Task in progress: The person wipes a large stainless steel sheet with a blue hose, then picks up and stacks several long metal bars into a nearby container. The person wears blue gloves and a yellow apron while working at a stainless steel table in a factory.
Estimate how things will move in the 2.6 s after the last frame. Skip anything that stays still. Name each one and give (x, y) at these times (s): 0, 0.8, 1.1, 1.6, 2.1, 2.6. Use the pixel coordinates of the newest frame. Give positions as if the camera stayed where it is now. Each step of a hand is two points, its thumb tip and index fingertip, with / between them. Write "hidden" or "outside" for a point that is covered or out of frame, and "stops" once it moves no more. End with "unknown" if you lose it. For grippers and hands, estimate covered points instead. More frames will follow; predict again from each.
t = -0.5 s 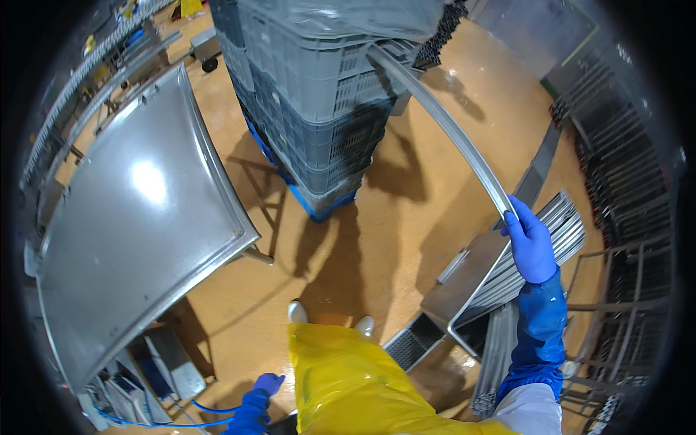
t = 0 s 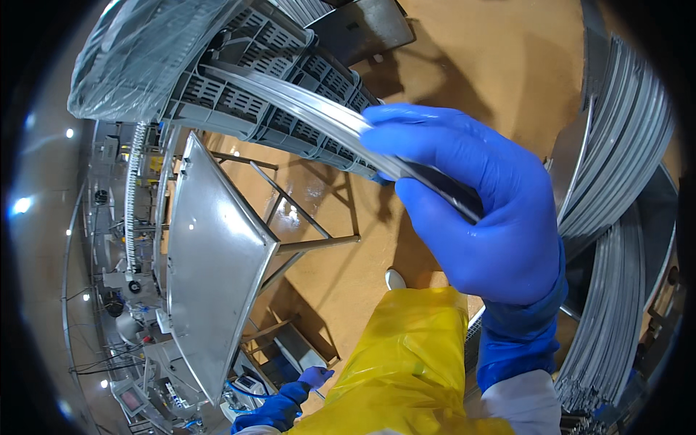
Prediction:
long metal bar: (321, 112) (416, 87) (392, 91) (375, 99) (375, 50) (205, 70)
right hand: (422, 169)/(387, 129) (427, 196)/(429, 157) (405, 222)/(406, 156) (385, 235)/(390, 161) (377, 150)/(376, 129) (210, 78)/(211, 64)

